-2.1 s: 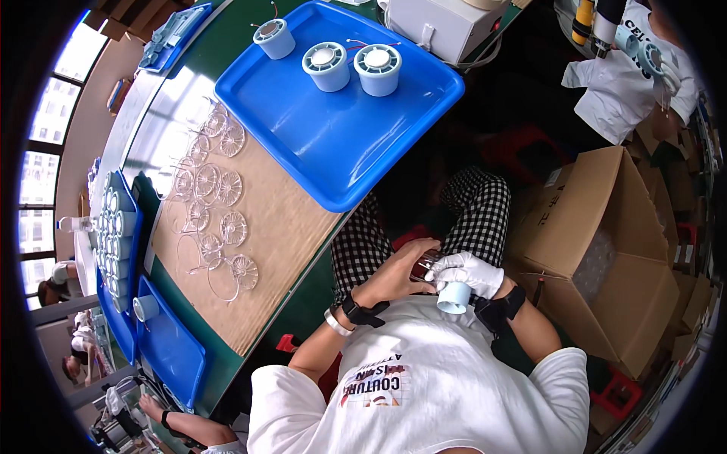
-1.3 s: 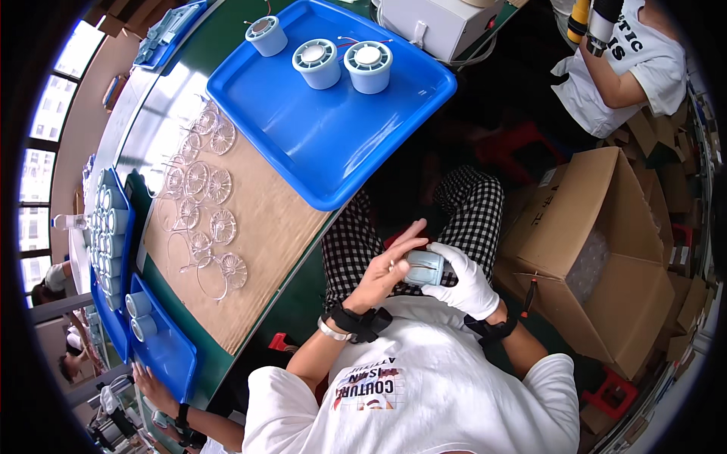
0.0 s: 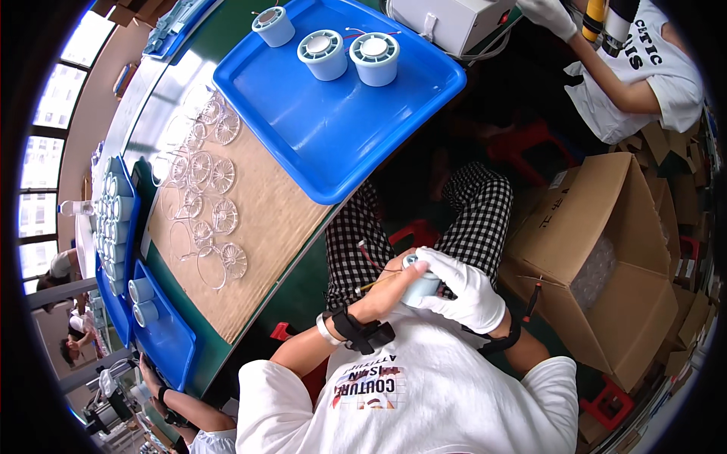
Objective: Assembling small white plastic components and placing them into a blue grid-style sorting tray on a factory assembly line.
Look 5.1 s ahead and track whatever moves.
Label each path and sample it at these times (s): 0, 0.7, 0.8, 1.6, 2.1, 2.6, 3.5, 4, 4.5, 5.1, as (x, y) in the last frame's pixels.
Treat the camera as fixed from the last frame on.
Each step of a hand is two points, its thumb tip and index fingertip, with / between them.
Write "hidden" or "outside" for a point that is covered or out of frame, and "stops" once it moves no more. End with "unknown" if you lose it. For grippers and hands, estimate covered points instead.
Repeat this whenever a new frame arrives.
pale blue fan housing with wires: (418, 280) (259, 274) (172, 187) (176, 53) (181, 26) stops
pale blue fan housing with wires: (273, 26) (273, 26) (273, 26) (273, 26) (265, 39) (220, 93) (466, 226) (488, 226) (490, 226) (459, 231)
clear plastic grille cover: (418, 286) (269, 290) (184, 196) (179, 56) (183, 29) stops
left hand: (430, 270)/(437, 262) (256, 283)/(289, 244) (193, 219)/(211, 175) (213, 75)/(204, 45) (263, 54)/(276, 22) (223, 133)/(231, 62) (454, 268)/(435, 207) (478, 258)/(464, 206) (475, 262)/(462, 215) (457, 260)/(438, 215)
right hand: (421, 309)/(427, 256) (410, 175)/(412, 121) (393, 102)/(410, 59) (378, 83)/(393, 57) (396, 102)/(391, 52) (305, 272)/(280, 268) (456, 250)/(498, 179) (533, 197)/(518, 180) (477, 224)/(497, 195) (516, 225)/(514, 208)

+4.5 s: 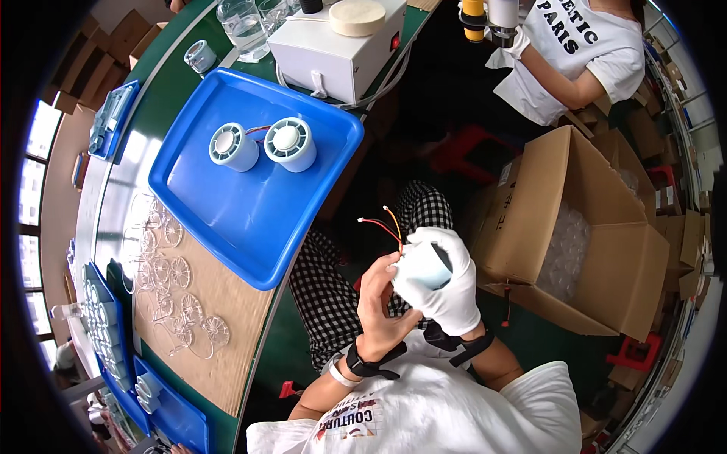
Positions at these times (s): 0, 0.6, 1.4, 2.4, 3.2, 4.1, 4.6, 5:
pale blue fan housing with wires: (423, 267) (399, 274) (385, 294) (500, 148) (530, 169) (477, 101) (438, 311) (404, 293)
clear plastic grille cover: (209, 335) (209, 335) (209, 335) (209, 335) (419, 229) (380, 278) (380, 329) (335, 302)
left hand: (425, 297)/(393, 263) (408, 298)/(375, 265) (375, 282)/(395, 281) (237, 323)/(204, 323) (413, 194)/(430, 187) (377, 262)/(392, 237) (371, 320)/(411, 287) (313, 289)/(356, 268)
right hand: (409, 269)/(422, 236) (451, 256)/(444, 241) (399, 287)/(386, 273) (501, 143)/(489, 107) (535, 129)/(510, 131) (494, 84)/(480, 65) (425, 295)/(412, 269) (391, 268)/(382, 262)

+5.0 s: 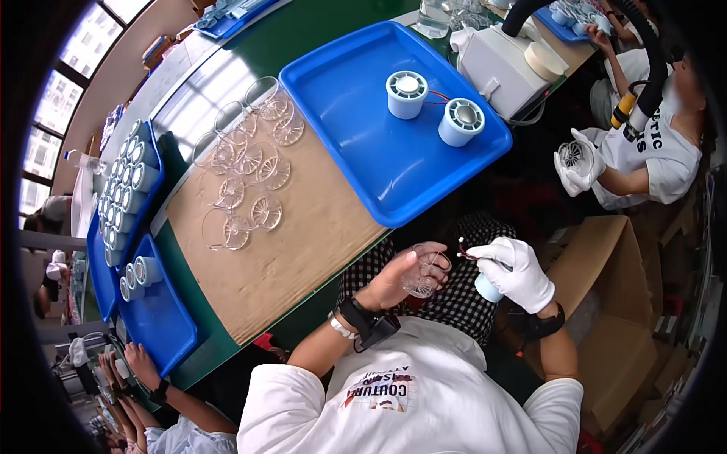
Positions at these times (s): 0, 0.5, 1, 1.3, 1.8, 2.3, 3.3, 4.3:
pale blue fan housing with wires: (491, 285) (466, 319) (457, 303) (440, 297) (449, 292) (441, 302) (285, 21) (339, 6)
clear plastic grille cover: (425, 271) (434, 291) (429, 293) (426, 293) (444, 291) (439, 307) (287, 31) (339, 12)
left hand: (413, 251)/(445, 252) (437, 265)/(446, 271) (446, 279)/(445, 276) (428, 269)/(444, 277) (435, 307)/(444, 268) (451, 293)/(457, 284) (319, 37)/(290, 27) (411, 118)/(426, 85)
right hand: (483, 261)/(478, 254) (454, 302)/(445, 304) (454, 285)/(446, 285) (442, 293)/(445, 273) (454, 316)/(467, 266) (440, 324)/(452, 275) (483, 215)/(479, 181) (510, 237)/(510, 207)

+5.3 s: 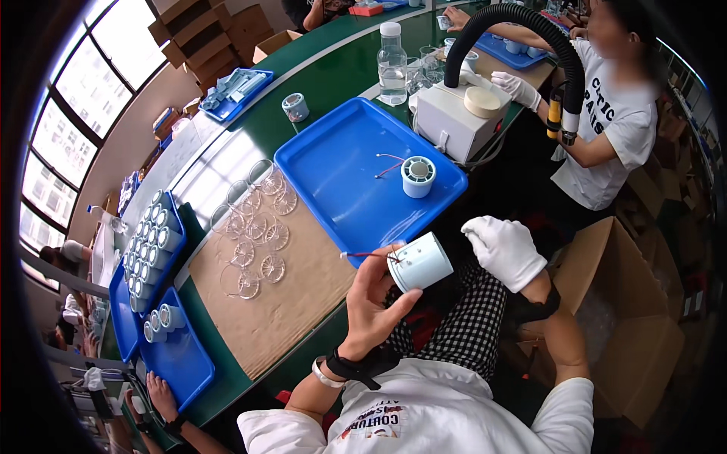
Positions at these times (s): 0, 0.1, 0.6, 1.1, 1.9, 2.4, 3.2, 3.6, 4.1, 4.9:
pale blue fan housing with wires: (419, 263) (425, 270) (452, 306) (440, 287) (492, 296) (557, 205) (533, 192) (568, 238) (564, 240) (577, 245)
clear plastic grille cover: (271, 267) (271, 267) (271, 267) (271, 267) (271, 267) (313, 269) (412, 271) (514, 254) (517, 229) (547, 209)
left hand: (415, 288)/(395, 248) (416, 295)/(396, 256) (430, 321)/(441, 321) (428, 314)/(438, 296) (466, 322)/(479, 304) (316, 235)/(293, 217) (374, 254)/(400, 250) (505, 222)/(527, 236) (515, 208)/(523, 219) (550, 192)/(552, 198)
right hand: (468, 245)/(467, 232) (477, 249)/(470, 240) (453, 266)/(446, 270) (467, 278)/(456, 256) (504, 288)/(475, 277) (553, 190)/(559, 178) (539, 176)/(529, 174) (579, 220)/(564, 217) (568, 217)/(557, 213) (584, 226)/(580, 209)

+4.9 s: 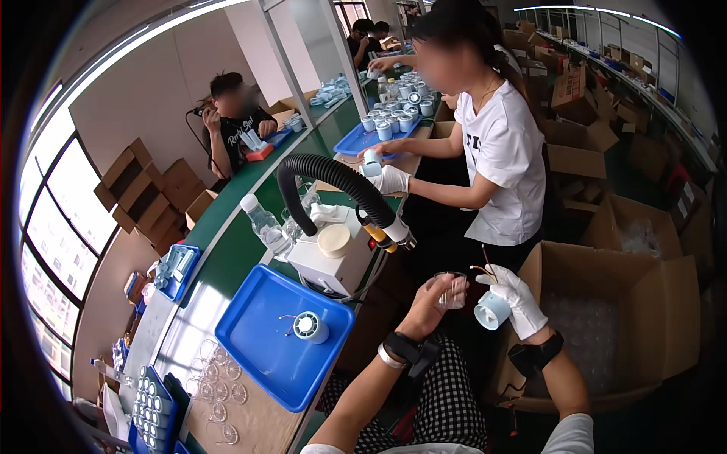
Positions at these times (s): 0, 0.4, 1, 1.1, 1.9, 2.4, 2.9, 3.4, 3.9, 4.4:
pale blue fan housing with wires: (492, 310) (457, 395) (421, 399) (394, 397) (445, 433) (436, 424) (423, 435) (393, 445) (416, 436) (384, 424)
clear plastic grille cover: (450, 291) (414, 403) (313, 421) (322, 422) (390, 428) (375, 418) (378, 422) (359, 427) (399, 436) (381, 424)
left hand: (443, 276)/(455, 274) (394, 398)/(429, 379) (284, 412)/(316, 393) (292, 408)/(328, 397) (393, 442)/(379, 412) (362, 436)/(343, 411) outside (355, 435)/(338, 411) (394, 424)/(401, 423) (356, 416)/(376, 415)
right hand: (492, 287)/(487, 267) (435, 383)/(425, 362) (395, 393)/(381, 390) (370, 387)/(354, 386) (414, 424)/(408, 430) (408, 418)/(400, 420) (391, 429)/(383, 431) (370, 429)/(362, 432) (402, 431)/(403, 427) (402, 441)/(391, 404)

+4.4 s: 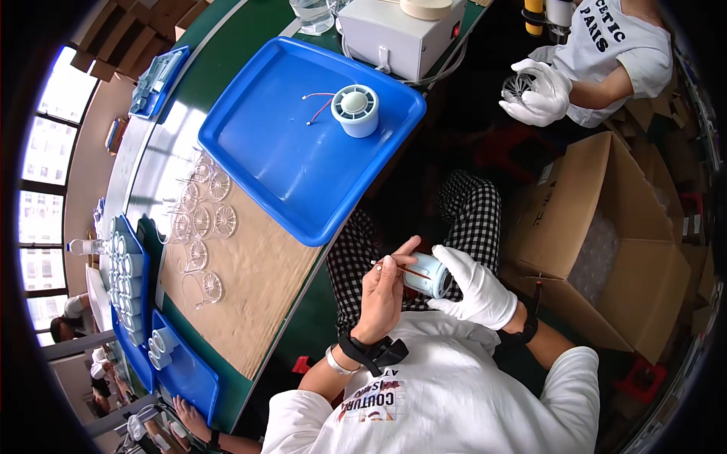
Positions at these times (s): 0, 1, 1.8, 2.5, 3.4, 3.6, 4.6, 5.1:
pale blue fan housing with wires: (426, 275) (423, 293) (132, 221) (187, 85) stops
pale blue fan housing with wires: (356, 110) (356, 110) (360, 120) (397, 127) (530, 136) (561, 169) (489, 264) (465, 282)
clear plastic grille cover: (420, 274) (424, 299) (141, 226) (191, 89) stops
clear plastic grille cover: (199, 166) (199, 166) (199, 166) (199, 166) (363, 106) (524, 112) (441, 239) (418, 268)
left hand: (391, 259)/(417, 261) (400, 262)/(432, 264) (132, 225)/(129, 205) (151, 184)/(134, 181) (345, 80)/(363, 74) (537, 99)/(529, 102) (424, 227)/(461, 212) (432, 285)/(422, 236)
right hand: (438, 301)/(442, 248) (416, 308)/(421, 248) (362, 136)/(356, 94) (383, 114)/(386, 98) (544, 118)/(530, 109) (580, 147)/(564, 135) (477, 240)/(464, 224) (448, 262)/(437, 255)

